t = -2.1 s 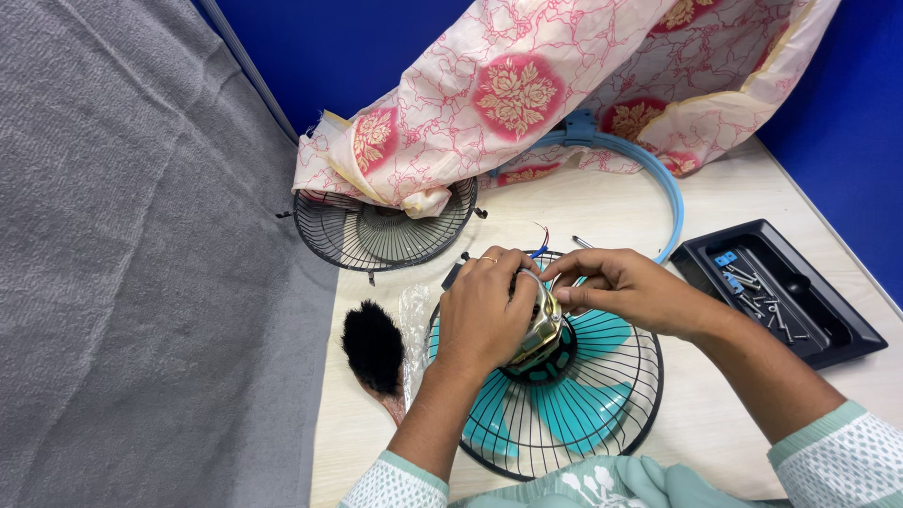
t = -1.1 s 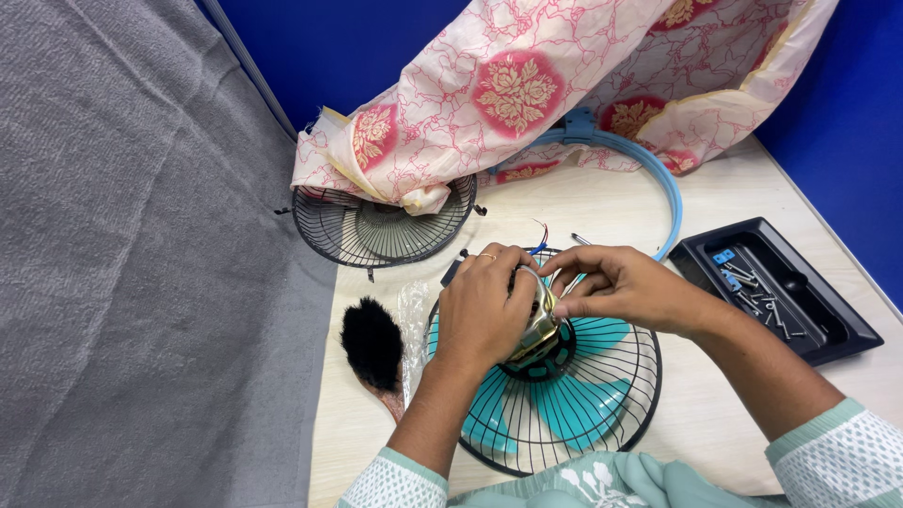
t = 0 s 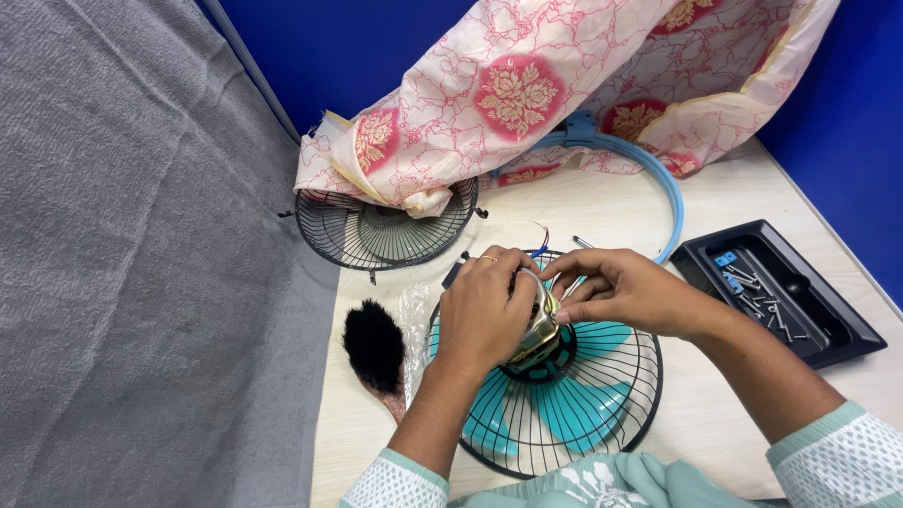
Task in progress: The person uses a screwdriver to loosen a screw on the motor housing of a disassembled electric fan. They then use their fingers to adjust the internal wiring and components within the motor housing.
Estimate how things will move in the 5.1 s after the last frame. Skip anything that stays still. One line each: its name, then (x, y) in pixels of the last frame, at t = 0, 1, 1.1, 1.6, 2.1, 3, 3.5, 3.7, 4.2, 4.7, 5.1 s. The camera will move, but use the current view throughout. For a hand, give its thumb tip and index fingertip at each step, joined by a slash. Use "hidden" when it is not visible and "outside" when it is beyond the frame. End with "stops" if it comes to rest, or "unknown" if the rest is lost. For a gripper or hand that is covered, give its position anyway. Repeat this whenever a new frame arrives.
right hand: (563, 316)/(542, 280) (559, 295)/(538, 277) (560, 310)/(542, 279) (563, 320)/(541, 278) (564, 321)/(542, 278) (564, 319)/(542, 280) (562, 319)/(543, 282) (562, 306)/(543, 282) (563, 318)/(543, 281) stops

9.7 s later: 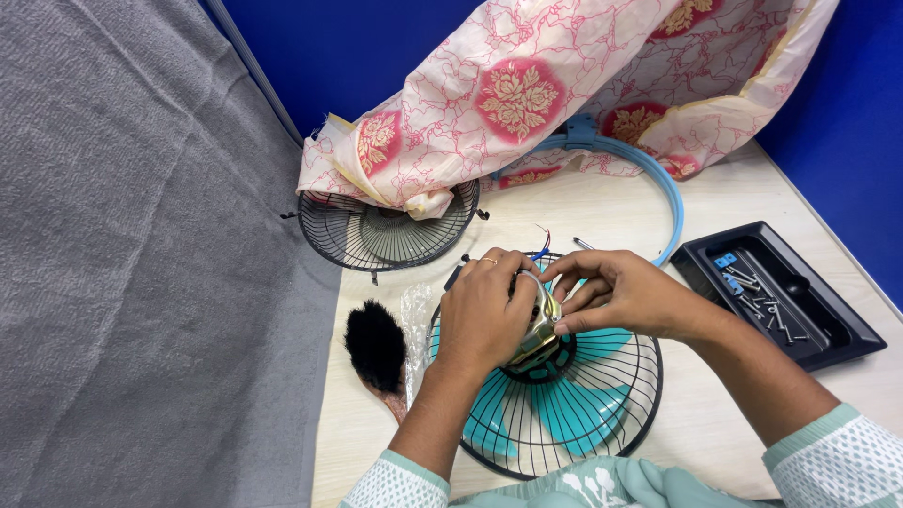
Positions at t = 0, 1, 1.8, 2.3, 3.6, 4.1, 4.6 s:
right hand: (563, 326)/(543, 284) (562, 310)/(543, 284) (563, 314)/(544, 283) (560, 296)/(538, 281) (562, 307)/(543, 285) (562, 314)/(542, 285) (574, 304)/(564, 287)

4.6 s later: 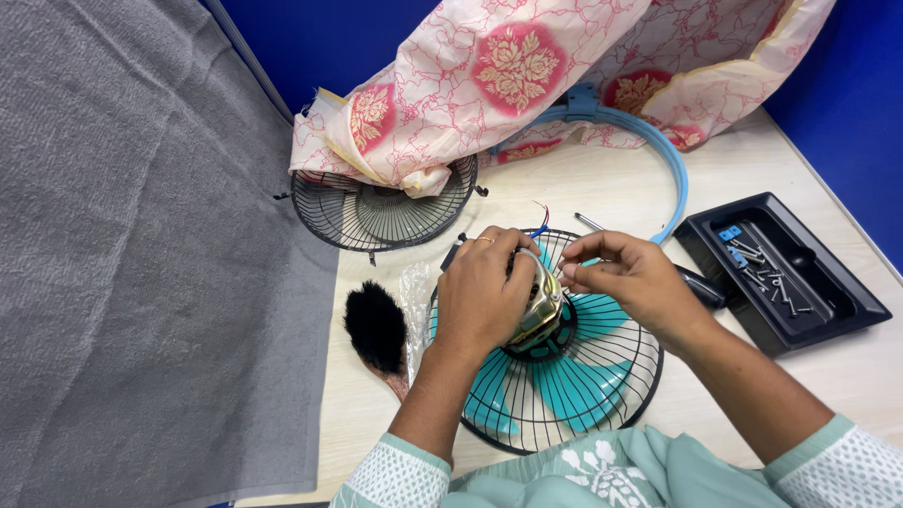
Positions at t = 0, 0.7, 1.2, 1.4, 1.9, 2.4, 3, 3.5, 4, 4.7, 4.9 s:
left hand: (524, 255)/(530, 257) (551, 304)/(536, 260) (554, 294)/(537, 259) (553, 285)/(538, 257) (551, 282)/(536, 258) (551, 279)/(537, 257) (549, 280)/(535, 258) (552, 280)/(535, 255) (551, 280)/(537, 257) (531, 251)/(534, 254) (531, 249)/(534, 254)
right hand: (571, 277)/(562, 261) (570, 328)/(561, 310) (568, 321)/(562, 296) (567, 320)/(558, 305) (565, 325)/(558, 308) (560, 335)/(558, 295) (558, 336)/(554, 299) (565, 330)/(562, 300) (562, 331)/(560, 301) (563, 328)/(559, 313) (564, 330)/(565, 302)

